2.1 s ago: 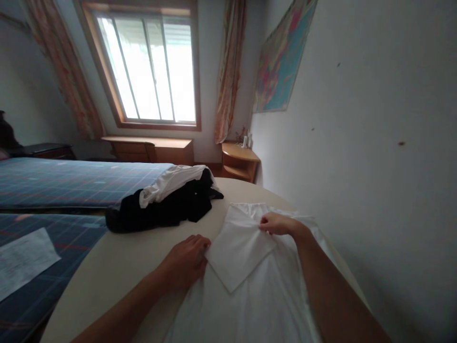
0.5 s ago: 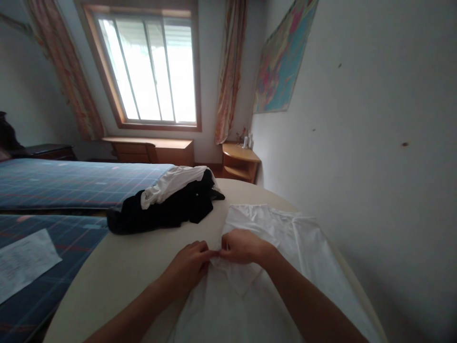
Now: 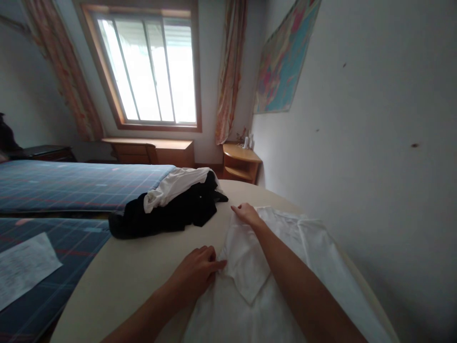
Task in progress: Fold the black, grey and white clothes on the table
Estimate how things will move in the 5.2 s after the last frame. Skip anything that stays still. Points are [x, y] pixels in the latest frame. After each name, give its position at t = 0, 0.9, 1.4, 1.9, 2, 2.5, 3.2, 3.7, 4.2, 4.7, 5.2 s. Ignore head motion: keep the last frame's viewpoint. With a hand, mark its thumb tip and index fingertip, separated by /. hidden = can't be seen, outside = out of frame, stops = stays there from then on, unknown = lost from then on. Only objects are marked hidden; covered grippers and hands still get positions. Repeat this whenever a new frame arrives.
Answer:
white T-shirt: [271, 278] [277, 285] [278, 286] [263, 273] [262, 274] [265, 277] [281, 281] [289, 283] [276, 277] [265, 267] [269, 267]
left hand: [211, 271]/[228, 266] [227, 282]/[237, 263] [224, 272]/[231, 260] [216, 252]/[220, 243] [216, 250]/[220, 244] [216, 247]/[216, 242] [266, 253]/[273, 245] [273, 287]/[274, 260] [251, 272]/[255, 251] [242, 251]/[248, 244] [255, 268]/[264, 249]
right hand: [233, 206]/[237, 214] [234, 222]/[238, 213] [249, 228]/[261, 216] [246, 217]/[252, 207] [254, 217]/[258, 209] [263, 230]/[261, 218] [270, 222]/[264, 221] [268, 228]/[263, 223] [256, 225]/[253, 218] [247, 216]/[246, 208] [256, 210]/[253, 205]

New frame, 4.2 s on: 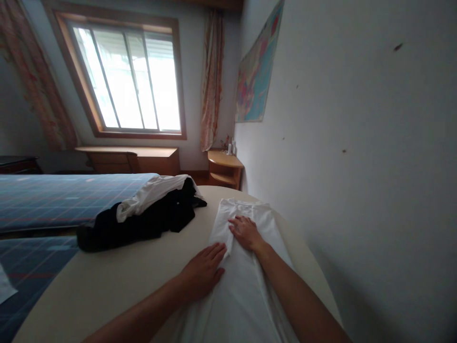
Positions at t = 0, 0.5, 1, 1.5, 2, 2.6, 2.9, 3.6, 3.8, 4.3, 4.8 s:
white T-shirt: [246, 272] [237, 264] [241, 264] [244, 263] [243, 264] [244, 262] [243, 265] [228, 254] [227, 254] [227, 263] [226, 273]
left hand: [222, 270]/[228, 250] [215, 251]/[222, 245] [225, 265]/[235, 247] [232, 261]/[241, 259] [232, 269]/[240, 262] [239, 292]/[243, 262] [239, 295]/[243, 262] [214, 264]/[212, 242] [212, 263]/[210, 239] stops
right hand: [230, 226]/[228, 220] [223, 218]/[223, 211] [231, 212]/[230, 208] [234, 216]/[233, 206] [235, 214]/[234, 206] [227, 220]/[231, 211] [229, 229]/[235, 219] [222, 210]/[227, 203] [221, 207]/[226, 201] [227, 234]/[231, 220] [229, 248]/[233, 233]

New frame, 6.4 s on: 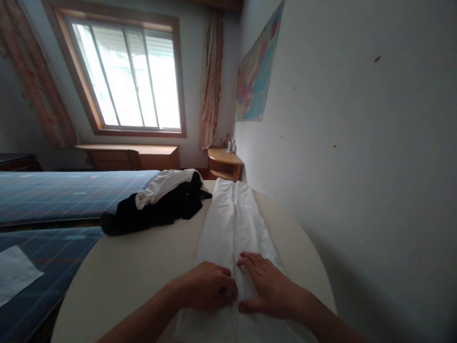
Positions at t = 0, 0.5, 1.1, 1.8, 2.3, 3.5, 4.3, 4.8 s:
left hand: [226, 304]/[235, 303] [232, 309]/[243, 302] [231, 302]/[240, 296] [246, 337]/[252, 334] [250, 337]/[253, 336] [244, 310]/[253, 307] [240, 315]/[253, 294] [238, 309]/[240, 311]
right hand: [243, 314]/[237, 264] [254, 286]/[257, 282] [254, 327]/[253, 328] [236, 216]/[240, 214] [237, 212]/[237, 212] [246, 207]/[242, 205] [235, 210]/[236, 203] [253, 229]/[257, 219]

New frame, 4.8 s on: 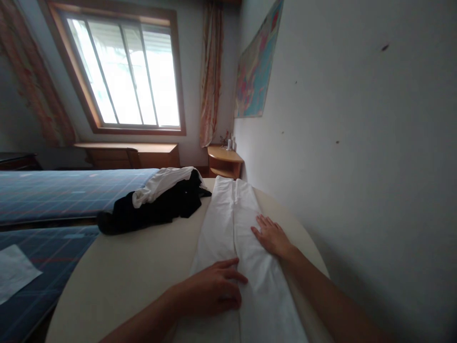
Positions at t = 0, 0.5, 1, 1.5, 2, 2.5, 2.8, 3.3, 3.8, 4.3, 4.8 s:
left hand: [237, 310]/[239, 312] [237, 313]/[243, 317] [237, 330]/[251, 317] [234, 319]/[240, 323] [240, 318]/[241, 322] [235, 324]/[241, 329] [237, 325]/[241, 330] [232, 341]/[233, 317] outside/[230, 338] [222, 318]/[231, 315] [196, 308]/[219, 296]
right hand: [253, 227]/[257, 217] [267, 230]/[271, 233] [246, 239]/[250, 225] [237, 246]/[232, 235] [241, 252]/[234, 249] [233, 230]/[235, 230] [234, 224]/[236, 228] [233, 241]/[230, 232] [237, 316]/[234, 274] outside/[230, 301] [246, 297]/[236, 283]

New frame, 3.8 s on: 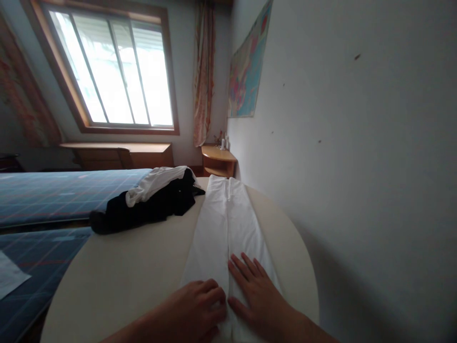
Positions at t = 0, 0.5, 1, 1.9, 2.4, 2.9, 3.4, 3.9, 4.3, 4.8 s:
white T-shirt: [228, 248] [228, 246] [229, 237] [228, 238] [227, 228] [228, 226] [228, 264] stops
left hand: [216, 333]/[221, 319] [215, 303]/[223, 300] [190, 294]/[212, 283] [198, 253]/[205, 250] [207, 225]/[206, 210] [207, 262]/[212, 263] [207, 303]/[215, 300] [210, 277]/[215, 268] [207, 275]/[207, 269] [203, 270]/[201, 263]
right hand: [229, 300]/[226, 264] [229, 325]/[222, 288] [236, 283]/[227, 272] [264, 272]/[259, 278] [241, 229]/[235, 218] [245, 265]/[240, 265] [242, 311]/[241, 307] [240, 274]/[241, 270] [243, 274]/[246, 271] [245, 269]/[247, 265]

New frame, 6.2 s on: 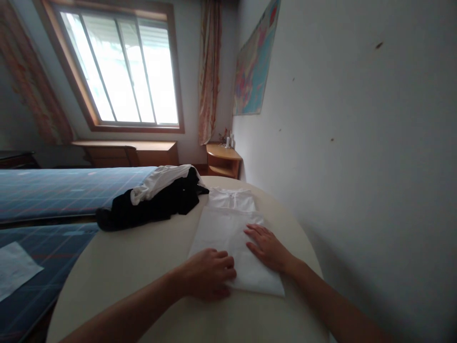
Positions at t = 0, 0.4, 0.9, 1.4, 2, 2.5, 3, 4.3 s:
white T-shirt: [233, 242] [232, 256] [236, 276] [233, 270] [235, 248] [231, 252] [232, 254] [231, 259]
left hand: [228, 297]/[230, 280] [230, 325]/[227, 315] [230, 277]/[231, 278] [207, 249]/[209, 244] [214, 199]/[213, 201] [207, 206]/[208, 206] [225, 215]/[225, 206] [208, 215]/[209, 209]
right hand: [248, 244]/[244, 233] [245, 248]/[247, 244] [247, 249]/[246, 243] [252, 249]/[258, 247] [254, 199]/[253, 201] [248, 205]/[245, 204] [240, 209]/[240, 204] [251, 217]/[249, 213]

